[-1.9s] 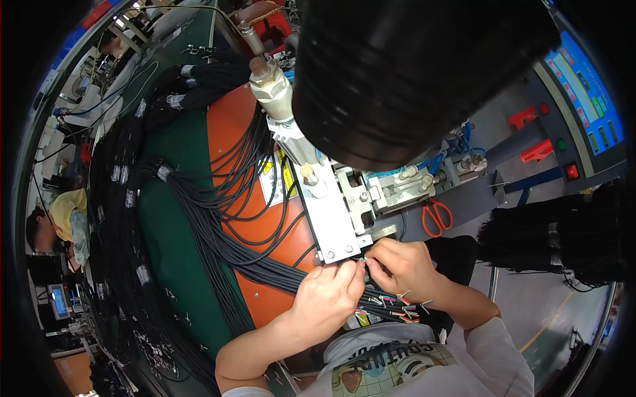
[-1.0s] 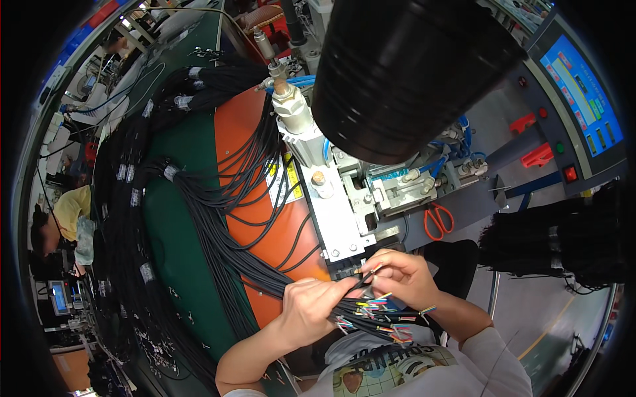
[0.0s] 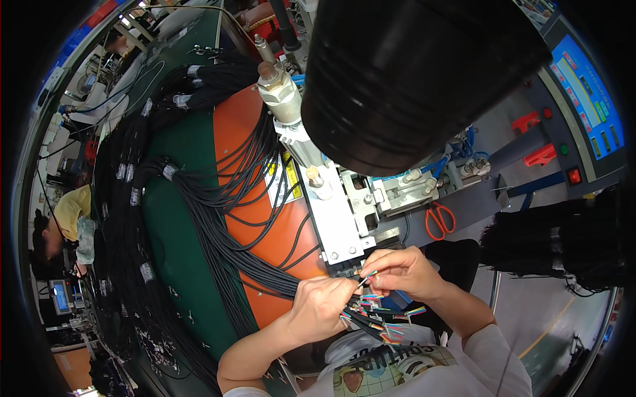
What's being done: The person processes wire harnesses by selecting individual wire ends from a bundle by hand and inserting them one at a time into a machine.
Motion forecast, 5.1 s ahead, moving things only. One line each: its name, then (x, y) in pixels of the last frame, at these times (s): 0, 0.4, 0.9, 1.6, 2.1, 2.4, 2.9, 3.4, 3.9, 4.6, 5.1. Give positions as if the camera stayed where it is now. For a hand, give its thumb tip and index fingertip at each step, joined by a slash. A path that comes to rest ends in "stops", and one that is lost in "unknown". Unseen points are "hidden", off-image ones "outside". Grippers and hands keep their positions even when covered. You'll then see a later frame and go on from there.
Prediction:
left hand: (359, 306)/(354, 294) (356, 319)/(354, 302) (350, 306)/(366, 272) (351, 295)/(360, 268) (315, 304)/(329, 277) (341, 308)/(347, 283) (360, 300)/(356, 283) (358, 299)/(354, 286) (356, 307)/(356, 294) (345, 298)/(354, 267) (349, 298)/(363, 264)
right hand: (375, 280)/(362, 276) (371, 285)/(364, 281) (374, 272)/(378, 267) (375, 274)/(379, 266) (376, 263)/(376, 260) (377, 278)/(366, 270) (363, 283)/(357, 268) (370, 278)/(359, 271) (373, 283)/(368, 279) (372, 270)/(376, 266) (373, 268)/(374, 260)

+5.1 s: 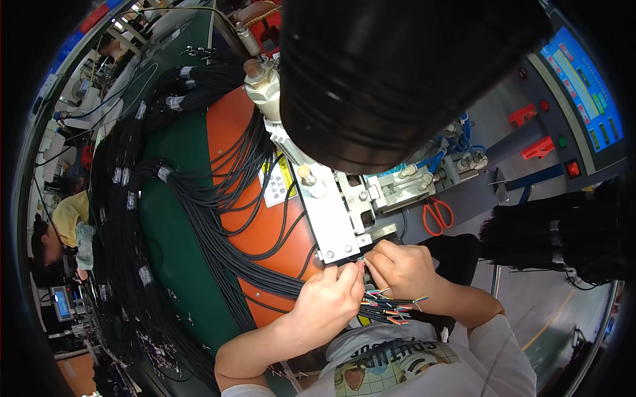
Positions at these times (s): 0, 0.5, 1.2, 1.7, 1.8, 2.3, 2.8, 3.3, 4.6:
left hand: (348, 296)/(361, 261) (321, 296)/(329, 268) (358, 299)/(348, 284) (350, 295)/(348, 282) (350, 296)/(350, 283) (362, 298)/(347, 285) (348, 303)/(350, 287) (347, 301)/(354, 267) (344, 304)/(362, 260)
right hand: (371, 265)/(372, 257) (370, 261)/(372, 255) (368, 274)/(360, 271) (364, 286)/(355, 264) (367, 282)/(355, 261) (370, 274)/(357, 270) (371, 276)/(362, 272) (374, 275)/(375, 268) (373, 266)/(373, 257)

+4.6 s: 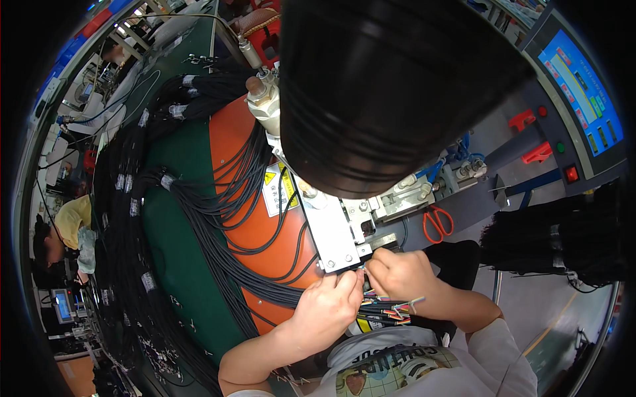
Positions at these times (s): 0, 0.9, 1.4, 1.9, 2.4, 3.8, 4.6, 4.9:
left hand: (345, 311)/(363, 268) (344, 310)/(338, 294) (356, 301)/(349, 291) (355, 304)/(351, 295) (356, 313)/(351, 304) (345, 305)/(363, 271) (340, 309)/(343, 288) (346, 299)/(347, 279)
right hand: (374, 274)/(374, 265) (367, 296)/(354, 283) (361, 297)/(350, 273) (370, 284)/(358, 278) (369, 291)/(368, 285) (371, 268)/(373, 262) (369, 284)/(358, 272) (367, 278)/(358, 273)

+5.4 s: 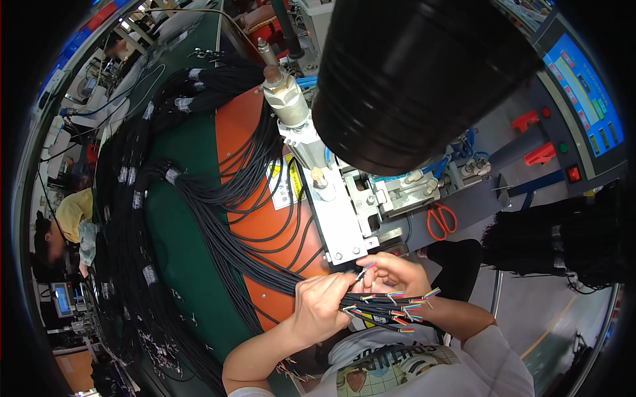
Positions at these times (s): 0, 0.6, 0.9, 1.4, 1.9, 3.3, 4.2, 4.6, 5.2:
left hand: (357, 291)/(354, 282) (353, 298)/(357, 286) (348, 309)/(358, 292) (358, 303)/(360, 281) (355, 304)/(367, 270) (348, 301)/(350, 278) (352, 298)/(353, 289) (357, 300)/(356, 295) (353, 306)/(369, 269)
right hand: (367, 287)/(357, 259) (375, 276)/(364, 270) (376, 282)/(369, 277) (374, 277)/(375, 273) (375, 271)/(376, 264) (377, 277)/(366, 267) (376, 276)/(362, 270) (375, 280)/(363, 276) (377, 270)/(382, 267)

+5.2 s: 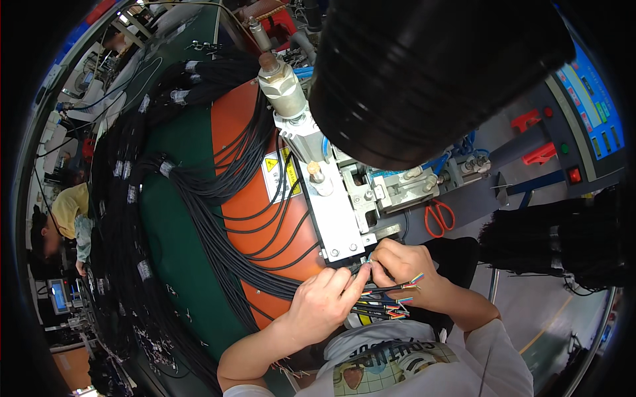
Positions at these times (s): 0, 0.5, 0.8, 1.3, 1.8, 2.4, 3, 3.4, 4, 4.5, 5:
left hand: (349, 303)/(366, 266) (348, 300)/(366, 263) (344, 292)/(355, 266) (339, 299)/(348, 274) (354, 301)/(355, 282) (355, 294)/(354, 287) (356, 307)/(355, 298) (348, 295)/(358, 272) (352, 294)/(365, 264) (352, 293)/(365, 264) (339, 292)/(356, 266)
right hand: (374, 267)/(380, 264) (374, 266)/(374, 260) (373, 262)/(374, 256) (381, 277)/(371, 267) (375, 269)/(369, 269) (374, 277)/(362, 265) (376, 280)/(369, 276) (373, 271)/(377, 266) (372, 270)/(375, 262) (372, 269)/(376, 263) (372, 262)/(372, 257)

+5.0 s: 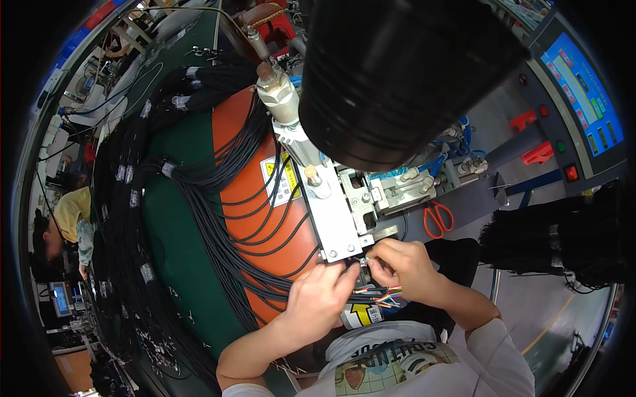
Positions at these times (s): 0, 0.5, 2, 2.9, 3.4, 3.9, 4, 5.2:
left hand: (340, 294)/(356, 268) (337, 287)/(338, 277) (356, 307)/(354, 296) (350, 298)/(364, 267) (348, 296)/(364, 263) (339, 293)/(354, 267) (326, 293)/(338, 272) (355, 297)/(358, 282)
right hand: (372, 264)/(372, 259) (378, 291)/(364, 270) (375, 278)/(363, 272) (371, 270)/(376, 266) (372, 266)/(374, 258) (373, 260)/(374, 257) (372, 262)/(375, 259) (369, 278)/(362, 268)

